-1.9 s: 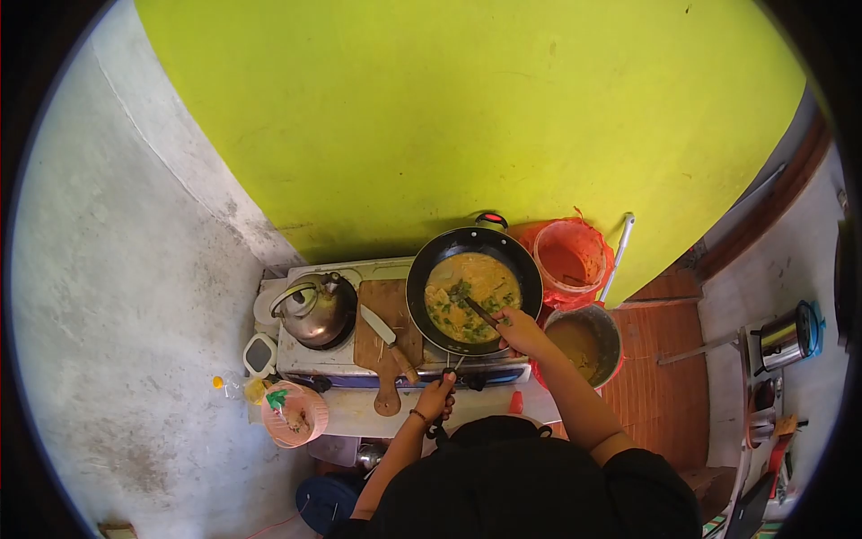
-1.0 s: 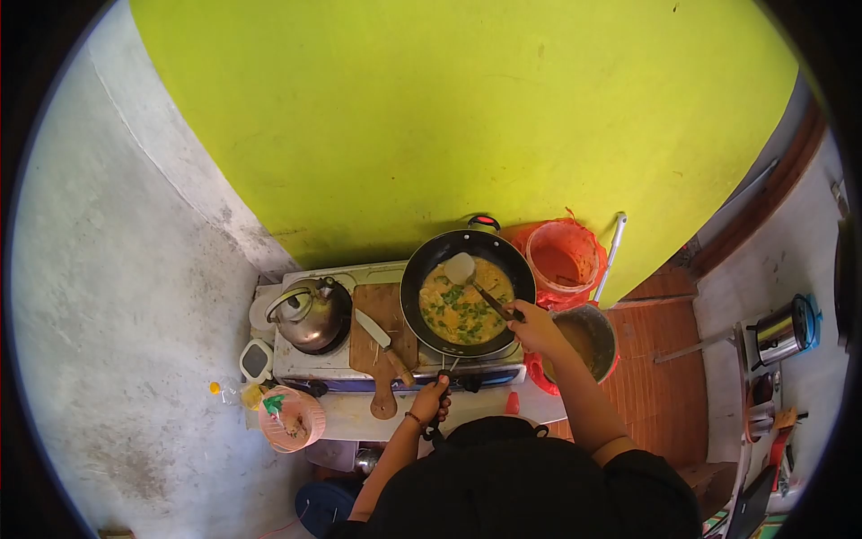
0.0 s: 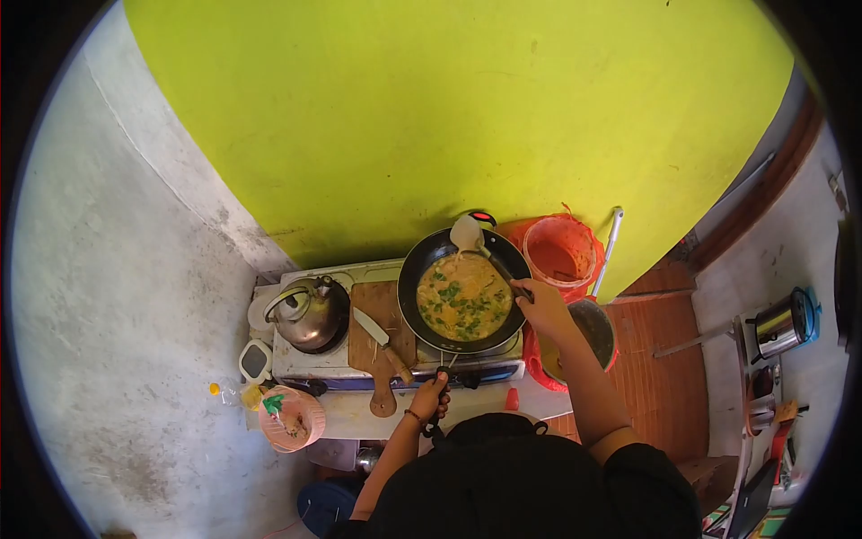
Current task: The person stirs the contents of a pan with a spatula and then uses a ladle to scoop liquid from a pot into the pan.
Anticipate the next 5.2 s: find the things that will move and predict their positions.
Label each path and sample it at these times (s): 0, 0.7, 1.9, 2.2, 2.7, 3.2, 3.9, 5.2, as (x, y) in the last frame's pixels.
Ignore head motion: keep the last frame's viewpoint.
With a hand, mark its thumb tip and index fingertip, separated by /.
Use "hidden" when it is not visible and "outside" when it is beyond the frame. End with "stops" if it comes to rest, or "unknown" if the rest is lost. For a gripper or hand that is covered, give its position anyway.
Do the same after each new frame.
metal spatula with dark handle: (496, 264) (494, 298) (506, 287) (497, 267) (491, 298) (492, 302) (490, 317) (477, 334)
right hand: (521, 298)/(517, 280) (524, 323)/(517, 313) (541, 319)/(533, 308) (528, 305)/(523, 288) (526, 324)/(518, 313) (525, 327)/(518, 318) (537, 349)/(529, 337) (515, 355)/(510, 350)

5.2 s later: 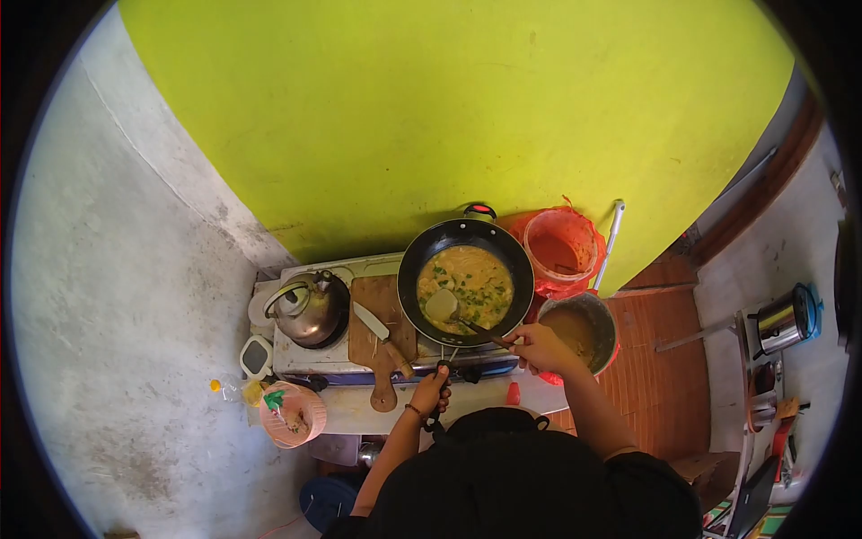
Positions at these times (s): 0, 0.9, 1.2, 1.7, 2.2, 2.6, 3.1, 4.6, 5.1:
metal spatula with dark handle: (477, 327) (478, 307) (477, 308) (503, 289) (536, 284) (543, 310) (538, 314) (488, 306) (488, 306)
right hand: (515, 348)/(510, 343) (510, 333)/(506, 326) (509, 332)/(506, 324) (539, 322)/(536, 313) (578, 326)/(575, 308) (593, 331)/(584, 316) (590, 336)/(582, 320) (476, 381)/(475, 379) (471, 381)/(471, 380)

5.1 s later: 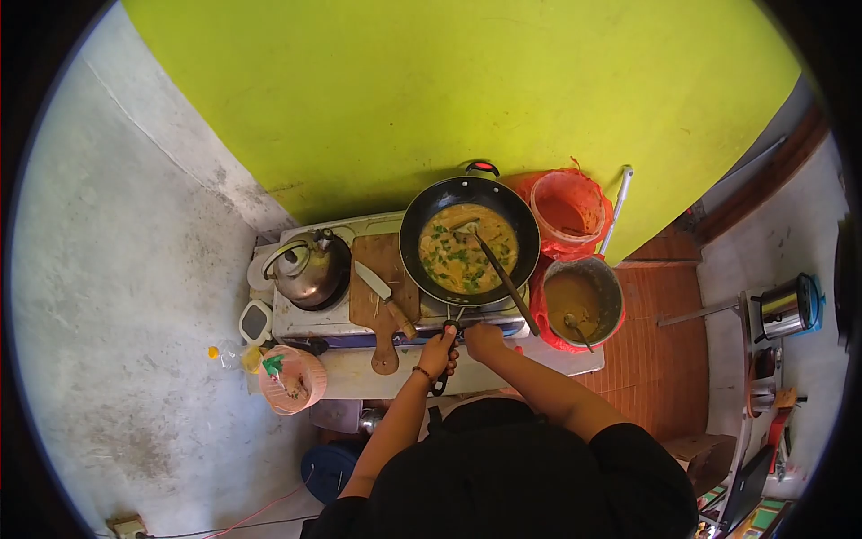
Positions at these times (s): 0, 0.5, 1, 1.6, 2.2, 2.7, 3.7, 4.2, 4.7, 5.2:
metal spatula with dark handle: (494, 264) (494, 264) (494, 264) (494, 264) (496, 247) (498, 220) (472, 241) (474, 256) (486, 257) (479, 258)
right hand: (475, 342)/(475, 342) (474, 343)/(476, 345) (475, 344)/(476, 345) (474, 345)/(476, 345) (528, 301)/(524, 280) (531, 257)/(528, 242) (517, 280)/(507, 261) (523, 291)/(513, 273) (537, 287)/(529, 271) (524, 292)/(513, 276)

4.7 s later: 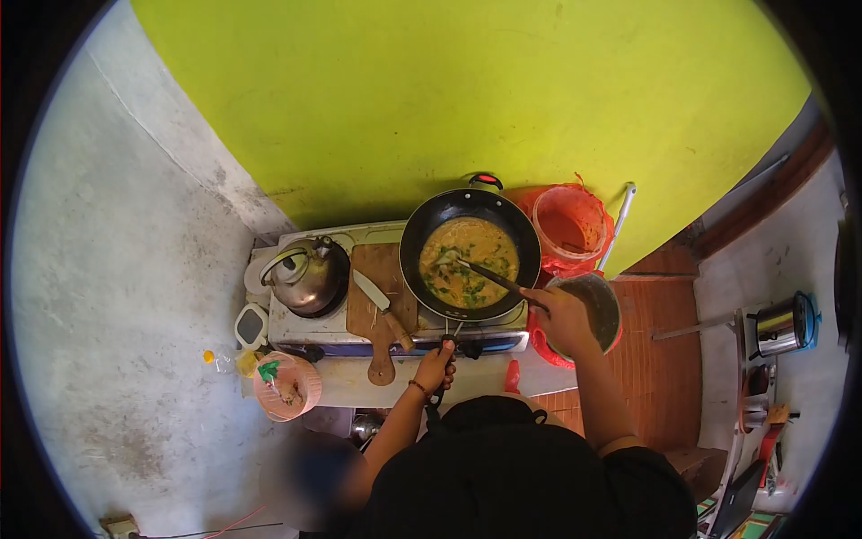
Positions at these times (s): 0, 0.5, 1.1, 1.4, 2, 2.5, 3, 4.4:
metal spatula with dark handle: (488, 274) (480, 274) (506, 247) (493, 246) (523, 241) (515, 247) (516, 262) (495, 262)
right hand: (538, 307)/(530, 291) (524, 311)/(514, 295) (542, 286)/(538, 269) (527, 277)/(524, 261) (563, 281)/(555, 266) (553, 286)/(547, 270) (559, 297)/(551, 282) (546, 307)/(534, 288)

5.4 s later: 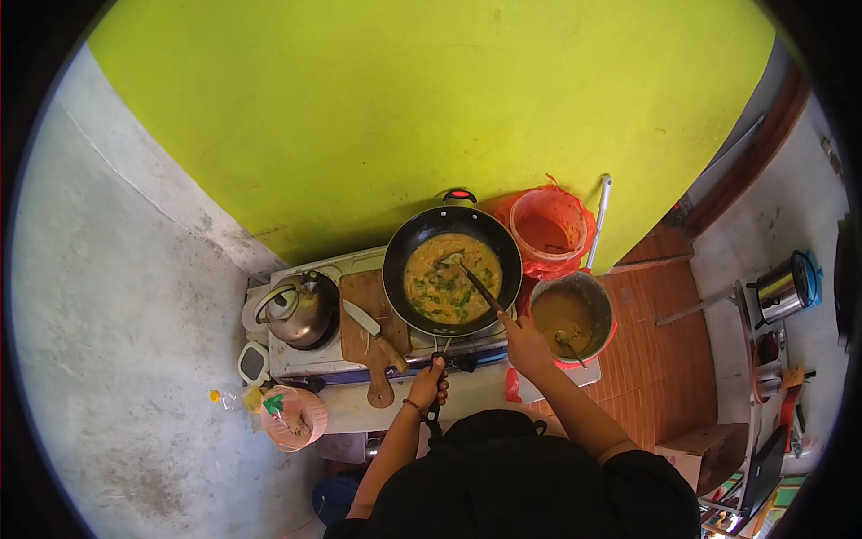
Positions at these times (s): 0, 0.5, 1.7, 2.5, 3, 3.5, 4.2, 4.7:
right hand: (516, 338)/(504, 315) (497, 336)/(493, 325) (470, 375)/(472, 376) stops

